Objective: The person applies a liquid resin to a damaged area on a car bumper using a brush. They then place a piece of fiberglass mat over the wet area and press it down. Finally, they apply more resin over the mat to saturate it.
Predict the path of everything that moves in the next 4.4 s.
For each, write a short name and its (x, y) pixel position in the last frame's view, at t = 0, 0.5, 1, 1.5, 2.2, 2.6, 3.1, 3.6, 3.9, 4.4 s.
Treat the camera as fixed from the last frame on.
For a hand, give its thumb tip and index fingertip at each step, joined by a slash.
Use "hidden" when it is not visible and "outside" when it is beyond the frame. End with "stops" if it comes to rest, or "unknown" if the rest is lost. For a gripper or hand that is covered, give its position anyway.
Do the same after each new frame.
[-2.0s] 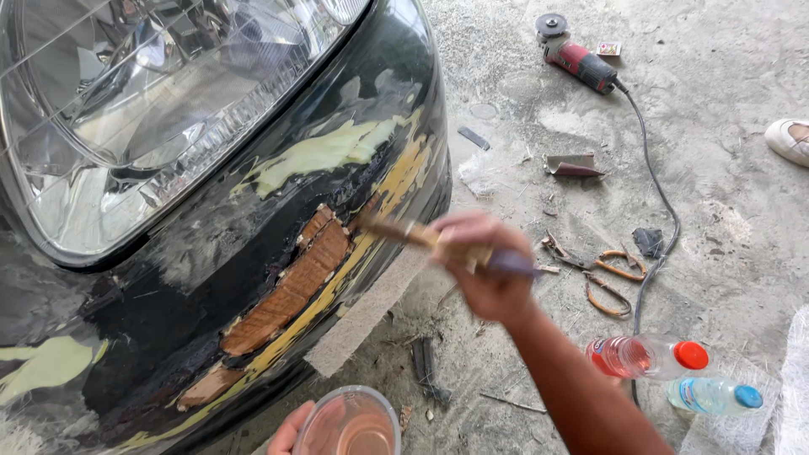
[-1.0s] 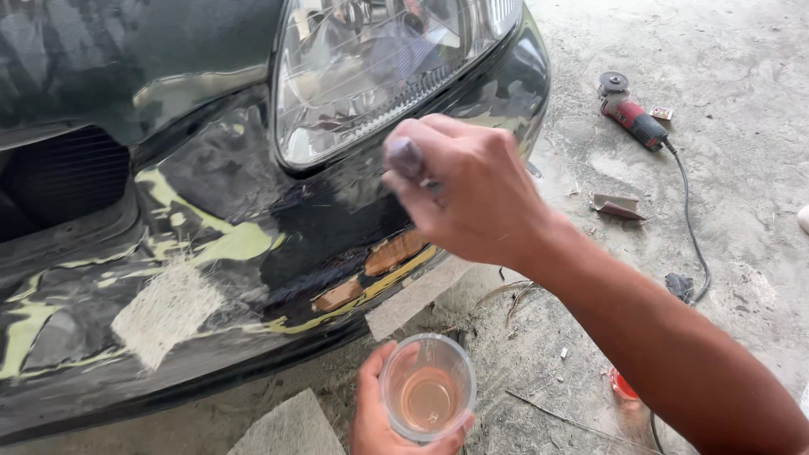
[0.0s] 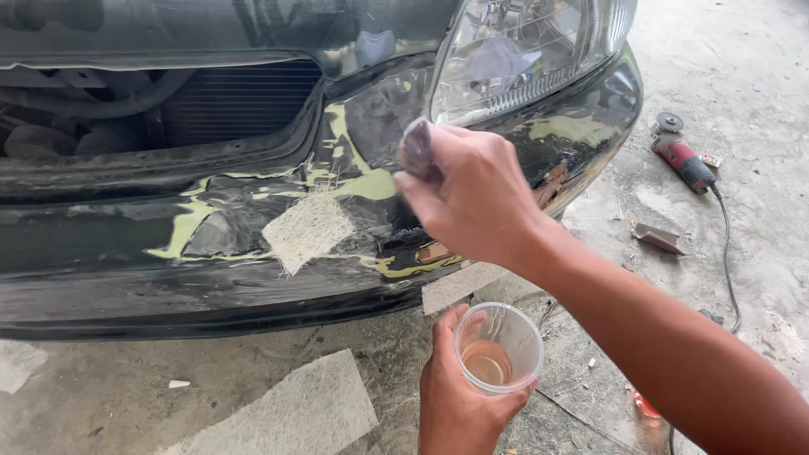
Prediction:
wooden-handled paintbrush: (417, 149) (581, 141) (628, 307) (550, 360) (479, 440) (477, 442) stops
clear plastic cup of resin: (497, 349) (475, 362) (459, 431) stops
long fiberglass mat sheet: (281, 413) (281, 413) (281, 413) (281, 413) (286, 420) (320, 385) (463, 381) (527, 344) (503, 331) (495, 385)
left hand: (532, 381)/(467, 306) (503, 395)/(455, 317) (470, 443)/(443, 401) (359, 437)/(337, 395) (282, 401)/(258, 405) (294, 389)/(287, 368) (437, 389)/(428, 388) (382, 401)/(379, 397) (367, 377)/(364, 362) (406, 405)/(382, 394)
right hand: (405, 176)/(419, 181) (561, 132)/(570, 129) (628, 309)/(630, 307) (562, 362)/(559, 355) (499, 439)/(500, 431) (500, 436)/(498, 423) (524, 373)/(515, 319) (652, 321)/(642, 308) (619, 314)/(606, 311) (605, 384)/(599, 333)

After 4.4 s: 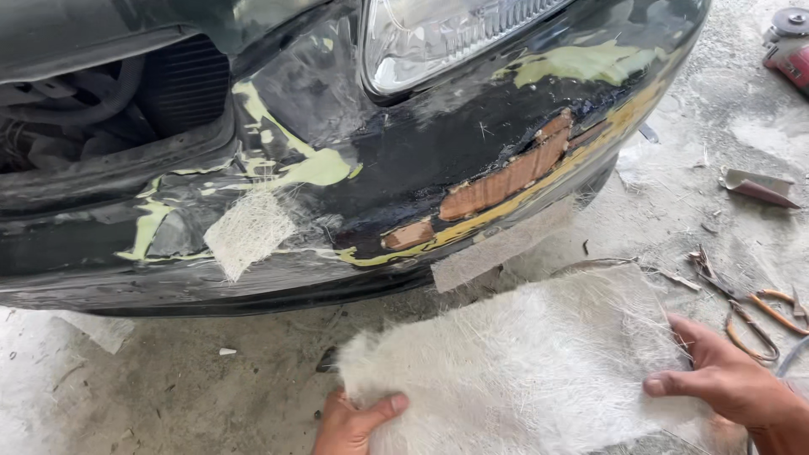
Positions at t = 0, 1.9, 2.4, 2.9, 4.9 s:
long fiberglass mat sheet: (512, 373) (415, 222) (397, 203) (470, 193) (376, 238)
left hand: (404, 394)/(387, 379) (362, 261)/(330, 293) (368, 253)/(358, 291) (360, 250)/(316, 237) (399, 264)/(402, 269)

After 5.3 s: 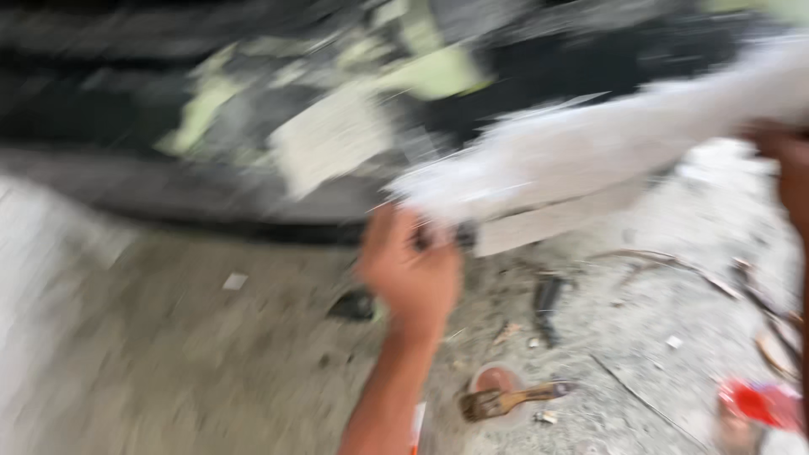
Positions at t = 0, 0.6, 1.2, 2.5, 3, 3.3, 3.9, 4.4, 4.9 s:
long fiberglass mat sheet: (600, 139) (587, 118) (593, 120) (642, 89) (633, 88) (615, 95) (612, 96) (625, 104) (631, 96)
left hand: (433, 216)/(427, 237) (422, 184)/(400, 175) (421, 179)/(405, 224) (577, 170)/(626, 115) (639, 148)/(686, 73) (643, 146)/(685, 79) (657, 132)/(727, 56) (550, 200)/(569, 100) (529, 197)/(504, 104)

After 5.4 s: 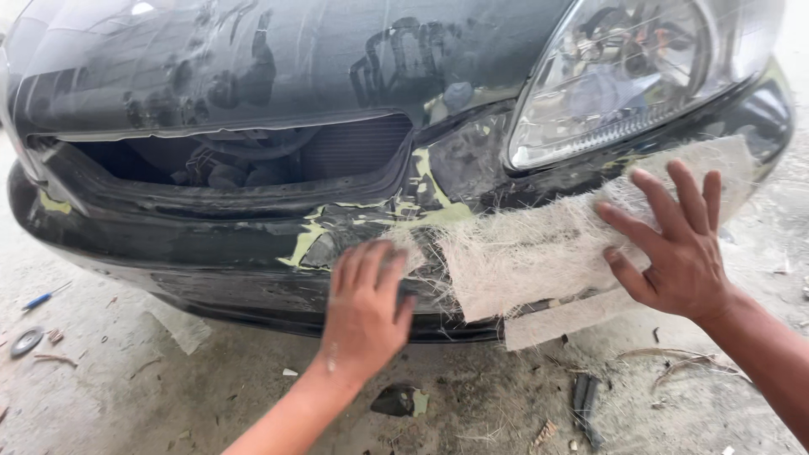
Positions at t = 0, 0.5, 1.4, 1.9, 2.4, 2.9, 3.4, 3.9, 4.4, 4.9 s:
long fiberglass mat sheet: (588, 234) (599, 225) (594, 238) (596, 233) (596, 233) (596, 233) (596, 233) (572, 237) (559, 260) (581, 232)
small square fiberglass patch: (399, 250) (434, 271) (539, 172) (518, 172) (517, 192) (515, 195) stops
left hand: (419, 294)/(409, 249) (411, 271)/(418, 265) (500, 266)/(484, 237) (502, 184)/(479, 156) (496, 203)/(483, 173) (497, 206)/(482, 173) (500, 209)/(500, 205) (609, 272)/(631, 216) (596, 256)/(627, 221) outside/(502, 409)
right hand: (608, 251)/(598, 207) (536, 310)/(541, 224) (550, 182)/(564, 160) (533, 175)/(547, 174) (535, 193)/(550, 179) (538, 197)/(548, 175) (542, 212)/(524, 197) (642, 234)/(650, 181) (691, 321)/(731, 251) outside

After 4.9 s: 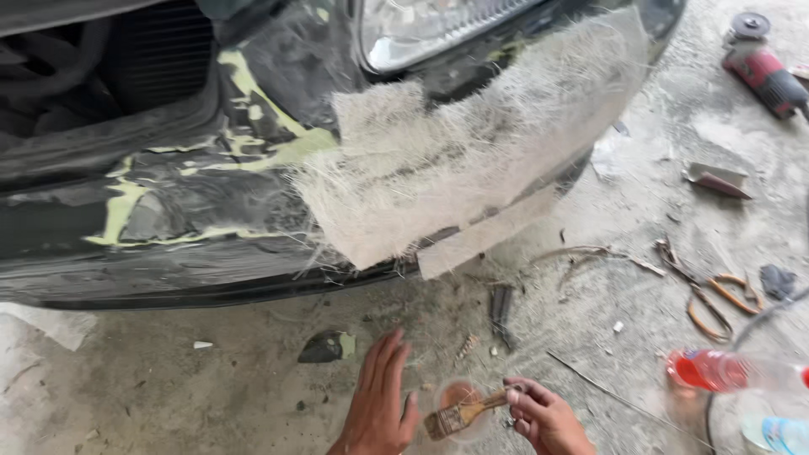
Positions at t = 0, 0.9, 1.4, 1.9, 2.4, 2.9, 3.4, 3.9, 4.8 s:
wooden-handled paintbrush: (478, 407) (477, 383) (521, 271) (525, 53) (416, 47) (365, 73) (405, 59) (388, 76) (315, 70)
clear plastic cup of resin: (460, 408) (460, 389) (438, 320) (321, 196) (355, 267) (361, 276) (356, 285) (361, 291) (329, 314)
left hand: (426, 394)/(415, 344) (485, 411)/(451, 362) (472, 357)/(421, 290) (413, 261)/(320, 170) (425, 314)/(352, 235) (429, 320)/(362, 240) (423, 333)/(359, 245) (427, 338)/(362, 250) (404, 356)/(346, 258)
right hand: (512, 391)/(506, 379) (477, 391)/(472, 377) (549, 239)/(547, 236) (589, 26)/(588, 41) (453, 40)/(465, 26) (392, 93)/(392, 69) (445, 86)/(447, 62) (437, 87)/(437, 59) (359, 77)/(356, 51)

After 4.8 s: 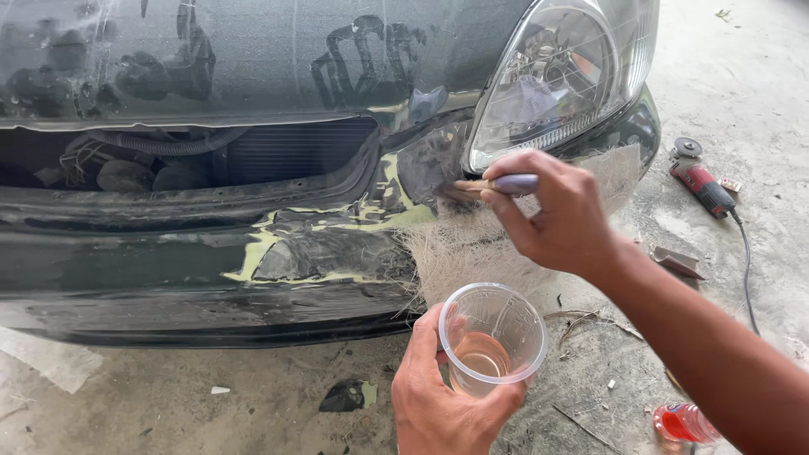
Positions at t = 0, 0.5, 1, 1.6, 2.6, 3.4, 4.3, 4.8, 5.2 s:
wooden-handled paintbrush: (487, 187) (519, 188) (560, 165) (520, 189) (525, 321) (499, 219) (477, 235) (455, 214) (446, 197)
clear plastic cup of resin: (490, 337) (497, 341) (505, 340) (506, 346) (505, 354) (417, 329) (350, 325) stops
left hand: (517, 376)/(461, 304) (522, 385)/(469, 309) (530, 386)/(480, 309) (530, 382)/(482, 311) (536, 382)/(480, 317) (457, 363)/(384, 302) (395, 349)/(318, 300) stops
right hand: (493, 187)/(494, 173) (524, 190)/(527, 183) (562, 164)/(569, 162) (529, 192)/(531, 183) (526, 319)/(528, 307) (506, 205)/(518, 202) (472, 235)/(475, 225) (456, 214)/(457, 202) (442, 202)/(443, 194)

